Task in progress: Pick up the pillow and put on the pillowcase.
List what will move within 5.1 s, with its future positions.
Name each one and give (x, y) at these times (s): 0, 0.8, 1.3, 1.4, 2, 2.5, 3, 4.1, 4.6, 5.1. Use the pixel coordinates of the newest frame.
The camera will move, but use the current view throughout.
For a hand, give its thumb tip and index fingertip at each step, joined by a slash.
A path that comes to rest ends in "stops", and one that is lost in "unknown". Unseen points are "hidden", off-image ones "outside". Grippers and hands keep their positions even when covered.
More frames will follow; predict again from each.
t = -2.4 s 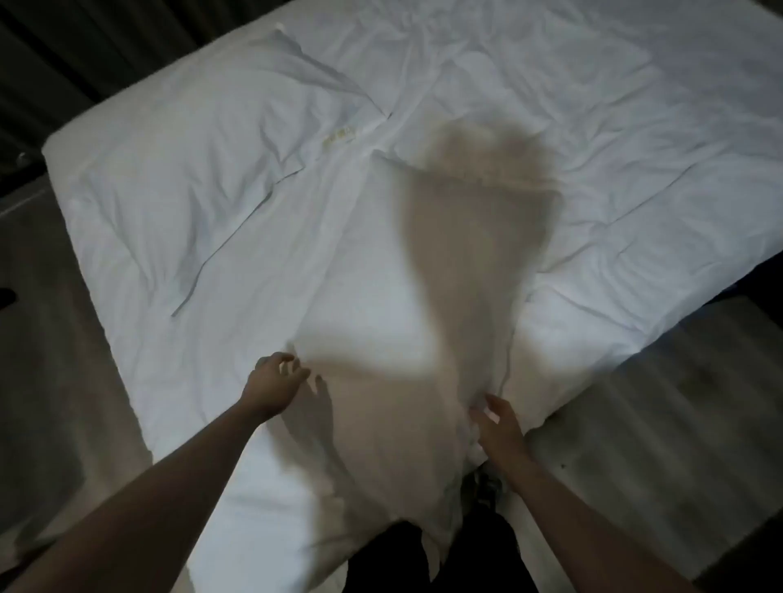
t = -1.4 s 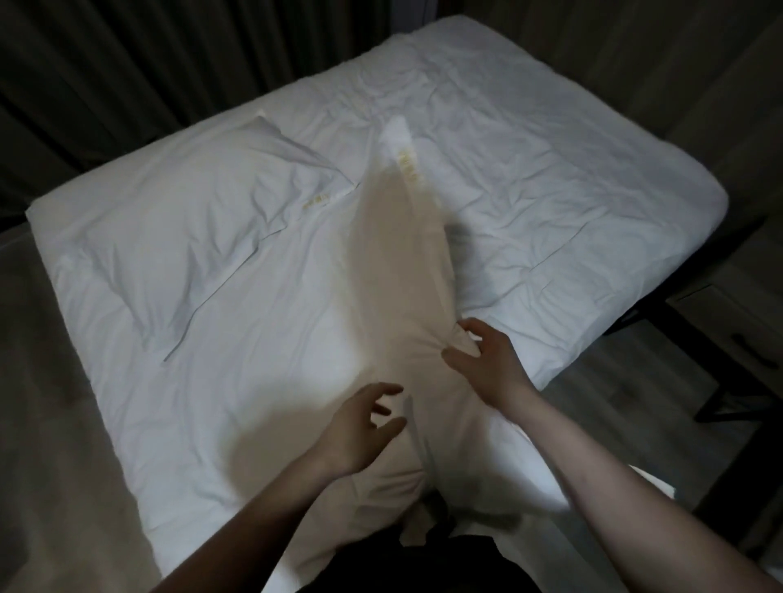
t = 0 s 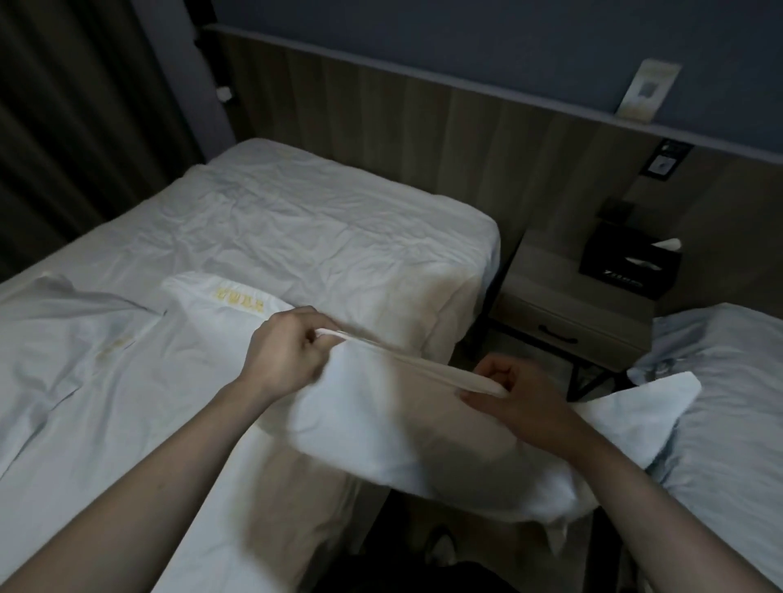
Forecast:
white pillow with yellow lettering: (422, 416) (468, 234) (482, 180) (487, 171) (475, 156) (475, 149) (477, 139) (493, 136) (497, 136) (500, 133)
left hand: (336, 334)/(339, 337) (413, 180)/(416, 177) (430, 149)/(437, 144) (431, 146)/(438, 141) (432, 132)/(433, 125) (443, 123)/(443, 120) (456, 106)/(453, 107) (451, 95)/(447, 97) (451, 91)/(448, 94) (454, 108)/(446, 99)
right hand: (459, 393)/(474, 392) (508, 211)/(525, 213) (515, 163)/(535, 164) (515, 157)/(538, 153) (505, 139)/(526, 139) (501, 140)/(516, 140) (508, 125)/(518, 127) (547, 122)/(547, 130) (562, 122)/(561, 126) (559, 134)/(563, 125)

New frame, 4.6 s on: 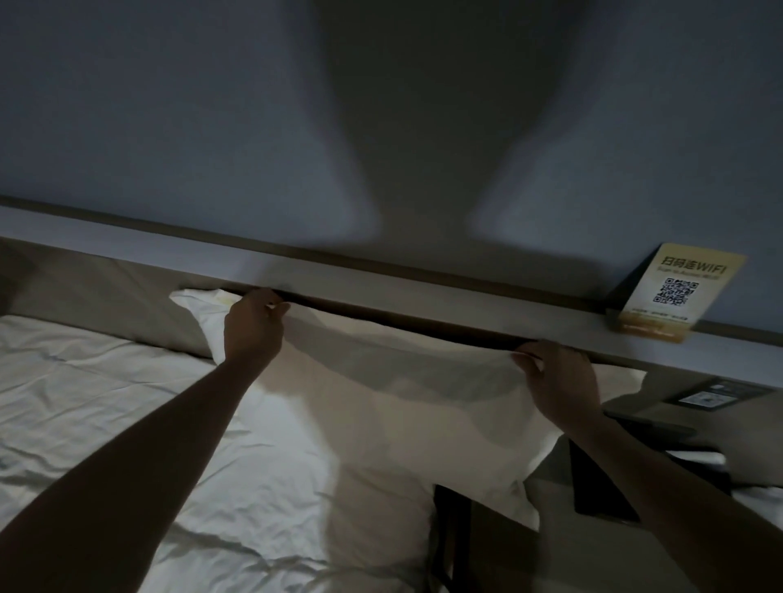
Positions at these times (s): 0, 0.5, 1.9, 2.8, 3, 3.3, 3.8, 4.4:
left hand: (284, 302)/(279, 303) (298, 336)/(276, 318) (350, 360)/(348, 346) (373, 323)/(371, 324) (376, 325)/(372, 324) (298, 329)/(295, 316) (237, 297)/(234, 292) (243, 293)/(240, 290)
right hand: (518, 353)/(517, 353) (521, 392)/(524, 370) (556, 382)/(565, 380) (583, 366)/(593, 369) (562, 375)/(569, 371) (478, 384)/(484, 354) (463, 370)/(472, 353) (485, 356)/(494, 359)

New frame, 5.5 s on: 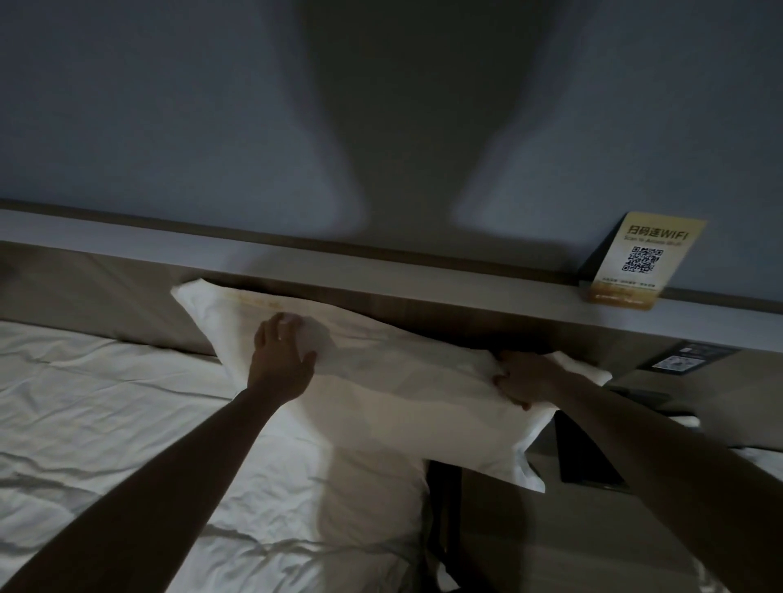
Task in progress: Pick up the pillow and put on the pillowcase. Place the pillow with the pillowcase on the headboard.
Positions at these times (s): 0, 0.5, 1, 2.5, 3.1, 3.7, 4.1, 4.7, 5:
white pillow with yellow lettering: (385, 388) (389, 388) (394, 387) (381, 502) (381, 502) (381, 502) hidden hidden hidden
left hand: (314, 356)/(298, 324) (325, 325)/(321, 294) (356, 338)/(355, 310) outside unknown
right hand: (496, 377)/(496, 358) (514, 345)/(525, 348) (517, 333)/(519, 340) outside outside unknown

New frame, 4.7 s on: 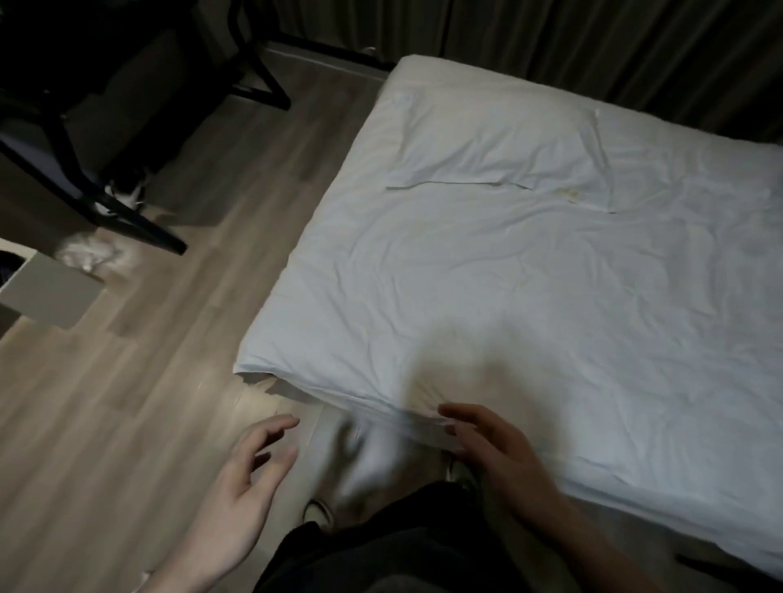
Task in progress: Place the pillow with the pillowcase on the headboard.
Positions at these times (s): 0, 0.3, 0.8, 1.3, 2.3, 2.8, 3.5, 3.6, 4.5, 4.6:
left hand: (294, 446)/(303, 422) (223, 366)/(238, 348) (141, 236)/(159, 222) (100, 149)/(131, 152) (139, 44)/(158, 48) outside outside outside outside outside
right hand: (452, 427)/(437, 412) (376, 451)/(371, 436) (260, 258)/(260, 251) (185, 219)/(191, 210) (191, 94)/(196, 87) (211, 48)/(219, 45) outside outside outside/(394, 1) outside/(405, 1)

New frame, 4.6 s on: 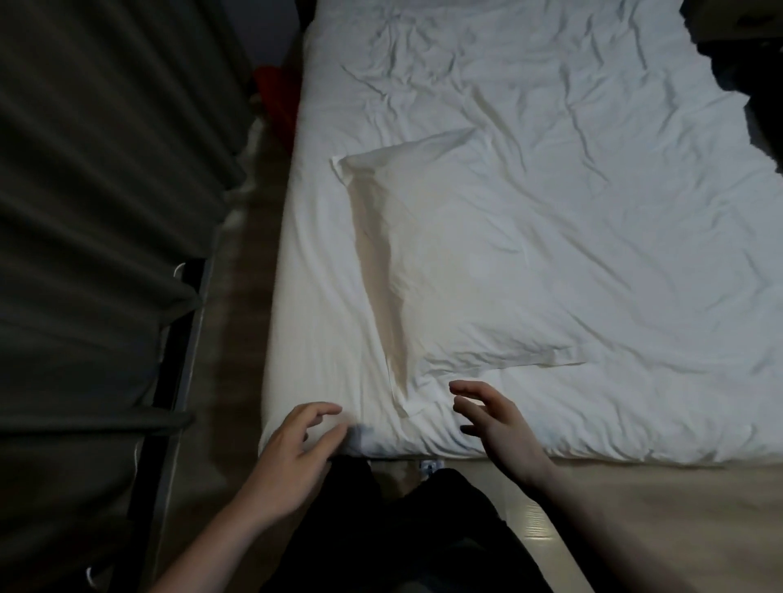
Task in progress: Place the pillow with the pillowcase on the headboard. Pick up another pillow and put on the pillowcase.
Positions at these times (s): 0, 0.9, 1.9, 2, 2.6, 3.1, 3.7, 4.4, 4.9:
white pillow with yellow lettering: (453, 263) (442, 257) (394, 303) (395, 303) (410, 304) (384, 327) (354, 384) (307, 396) (279, 381)
left hand: (343, 426)/(344, 414) (423, 308)/(404, 318) (338, 362)/(326, 370) (347, 348)/(339, 357) (405, 293)/(451, 261) (364, 301)/(373, 306) (325, 347)/(329, 346) (215, 284)/(249, 242) (170, 245)/(174, 244)
right hand: (458, 400)/(449, 389) (469, 367)/(470, 358) (434, 334)/(446, 345) (425, 328)/(433, 336) (432, 357)/(445, 359) (438, 408)/(444, 402) (370, 417)/(384, 403) (295, 384)/(288, 408) (206, 345)/(201, 374)

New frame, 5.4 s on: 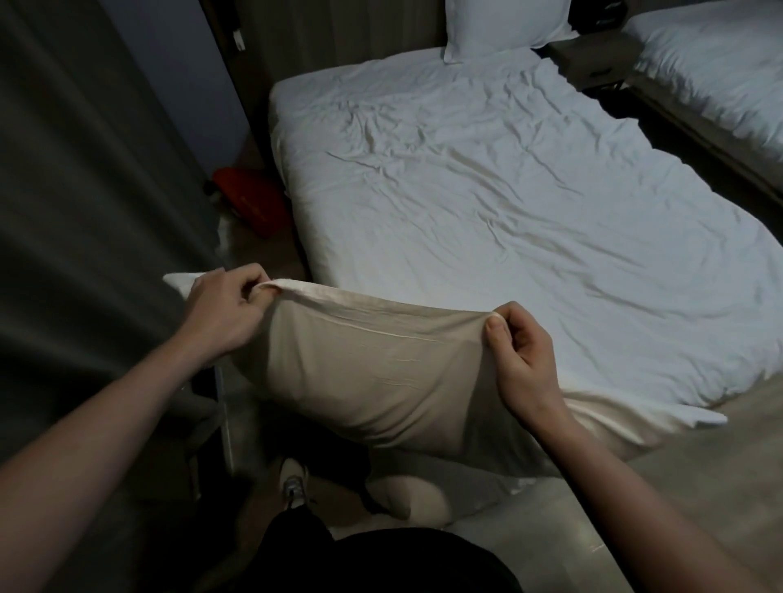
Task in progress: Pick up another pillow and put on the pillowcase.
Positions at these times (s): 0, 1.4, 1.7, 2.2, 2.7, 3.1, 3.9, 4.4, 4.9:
white pillow with yellow lettering: (404, 379) (265, 135) (259, 101) (235, 41) (255, 6) outside outside outside outside
left hand: (274, 284)/(267, 299) (189, 96)/(174, 94) (186, 52)/(176, 54) outside outside outside outside outside outside
right hand: (491, 316)/(498, 342) (343, 91)/(343, 104) (332, 60)/(330, 73) (310, 12)/(306, 23) outside outside outside outside outside

